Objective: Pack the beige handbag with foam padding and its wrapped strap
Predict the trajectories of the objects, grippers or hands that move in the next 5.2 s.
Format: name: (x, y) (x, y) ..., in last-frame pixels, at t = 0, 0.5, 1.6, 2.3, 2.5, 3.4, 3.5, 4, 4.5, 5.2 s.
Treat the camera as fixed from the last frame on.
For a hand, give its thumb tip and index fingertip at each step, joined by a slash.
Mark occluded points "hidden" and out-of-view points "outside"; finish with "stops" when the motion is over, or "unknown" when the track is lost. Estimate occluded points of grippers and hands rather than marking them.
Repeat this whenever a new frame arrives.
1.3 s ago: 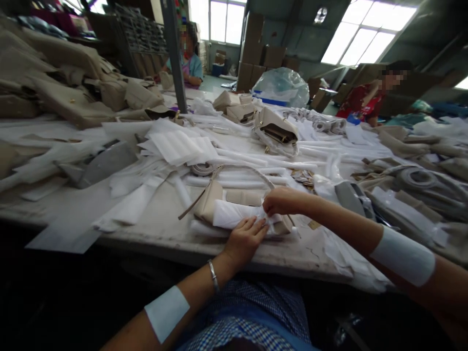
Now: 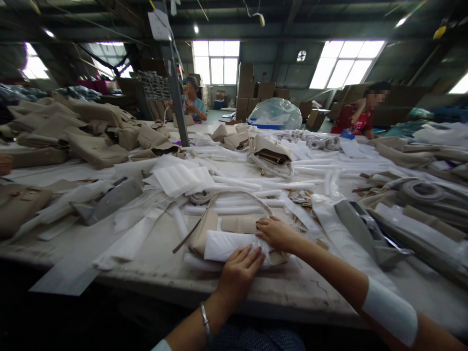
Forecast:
beige handbag with white foam padding: (234, 240) (236, 240) (236, 237) (239, 234) (238, 236) (248, 245) (246, 242) (251, 241) (246, 232) (244, 239)
short translucent wrapping band: (262, 244) (263, 245) (264, 236) (264, 234) (263, 233) (274, 240) (270, 235) (278, 242) (272, 230) (272, 236)
left hand: (256, 265)/(265, 257) (255, 263)/(267, 256) (218, 259)/(233, 248) (208, 259)/(227, 246) (210, 261)/(226, 246) (219, 276)/(235, 260) (218, 273)/(233, 257) (223, 262)/(243, 253) (226, 256)/(240, 245) (224, 270)/(239, 257)
right hand: (256, 233)/(256, 230) (255, 233)/(256, 227) (260, 255)/(253, 238) (255, 269)/(257, 267) (244, 271)/(245, 263) (255, 275)/(250, 261) (252, 273)/(250, 257) (249, 270)/(250, 263) (248, 254)/(243, 251) (247, 250)/(240, 251)

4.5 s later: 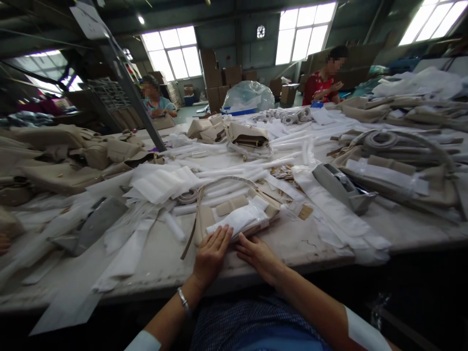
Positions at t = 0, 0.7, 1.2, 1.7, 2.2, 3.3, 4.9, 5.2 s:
beige handbag with white foam padding: (235, 216) (235, 223) (237, 221) (239, 220) (237, 216) (234, 211) (224, 195) (223, 199)
long translucent wrapping strip: hidden hidden hidden hidden hidden (268, 232) (277, 250) (272, 259)
short translucent wrapping band: (258, 208) (259, 213) (262, 213) (262, 211) (260, 207) (256, 201) (235, 186) (235, 188)
left hand: (222, 243)/(232, 230) (222, 255)/(233, 239) (224, 255)/(236, 240) (227, 249)/(235, 235) (224, 245)/(235, 233) (215, 237)/(228, 225) (208, 229)/(205, 214) (208, 231)/(205, 214)
right hand: (240, 235)/(237, 234) (239, 231)/(235, 235) (242, 230)/(238, 234) (243, 232)/(237, 235) (239, 228)/(235, 233) (268, 226)/(265, 229) (263, 233)/(257, 209) (262, 243)/(252, 231)

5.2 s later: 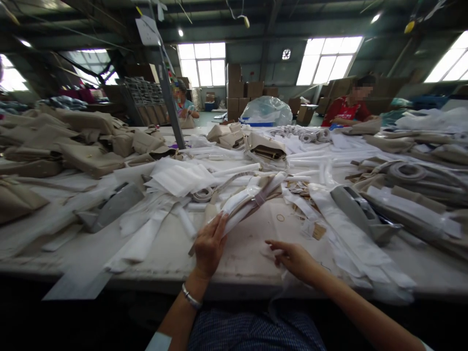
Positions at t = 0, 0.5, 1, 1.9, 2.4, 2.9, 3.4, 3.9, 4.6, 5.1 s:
beige handbag with white foam padding: (241, 203) (210, 210) (240, 197) stops
long translucent wrapping strip: (282, 273) (275, 260) (270, 249) (265, 242) (266, 246) (265, 249) (268, 236) (260, 256) (249, 256) (247, 251)
short translucent wrapping band: (255, 194) hidden hidden (247, 187) (249, 190) (249, 189) (250, 190) (251, 191) stops

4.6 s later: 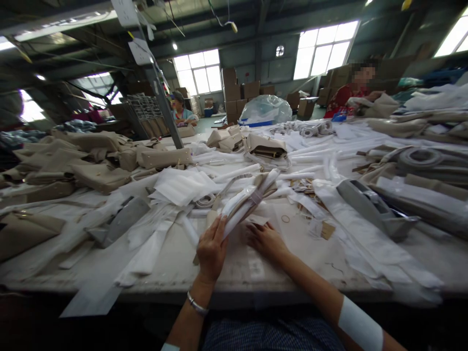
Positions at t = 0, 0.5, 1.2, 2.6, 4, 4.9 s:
beige handbag with white foam padding: (242, 204) (241, 201) (271, 241) (275, 246) (273, 245) (276, 241)
long translucent wrapping strip: (256, 261) (254, 257) (264, 302) (263, 306) (250, 225) (252, 246)
short translucent wrapping band: (254, 195) (254, 193) (297, 234) (303, 243) stops
left hand: (223, 233)/(224, 215) (221, 233)/(223, 215) (253, 275)/(264, 265) (259, 286)/(265, 263) (251, 269)/(265, 260) (252, 268)/(259, 258)
right hand: (250, 237)/(245, 227) (243, 219)/(240, 217) (281, 262)/(270, 250) (275, 274)/(268, 253) (246, 207)/(245, 208) (269, 261)/(257, 261)

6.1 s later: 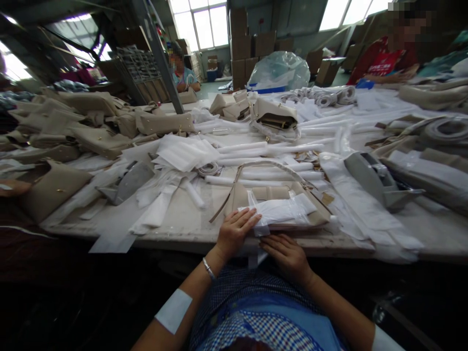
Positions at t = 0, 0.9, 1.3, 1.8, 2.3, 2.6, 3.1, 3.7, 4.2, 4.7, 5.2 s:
long translucent wrapping strip: (259, 224) (254, 222) (245, 186) (239, 164) (248, 223) (253, 225) (255, 227) (254, 208) (253, 205) (256, 223) (259, 243)
right hand: (274, 248)/(261, 244) (267, 225)/(256, 224) (255, 166)/(254, 168) (245, 141)/(246, 144) (266, 237)/(253, 237) (267, 244)/(255, 242) (261, 227)/(255, 214) (267, 227)/(257, 213) unknown

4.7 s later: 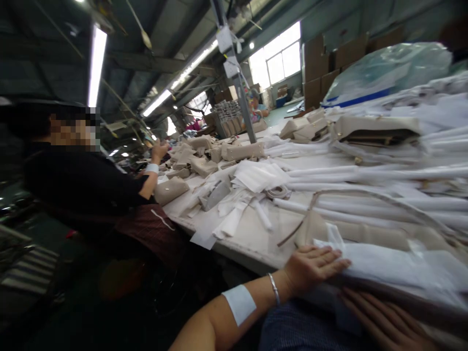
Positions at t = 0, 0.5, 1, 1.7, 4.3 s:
beige handbag with white foam padding: (380, 258) (381, 254) (379, 254) (369, 251) (363, 253)
long translucent wrapping strip: (339, 264) (344, 293) (340, 299) (335, 246) (333, 241)
short translucent wrapping band: (430, 270) (430, 270) (430, 270) (430, 270) (437, 263)
left hand: (330, 271)/(344, 262) (331, 268)/(346, 260) (330, 266)/(346, 258) (331, 265)/(338, 263) (324, 261)/(336, 250)

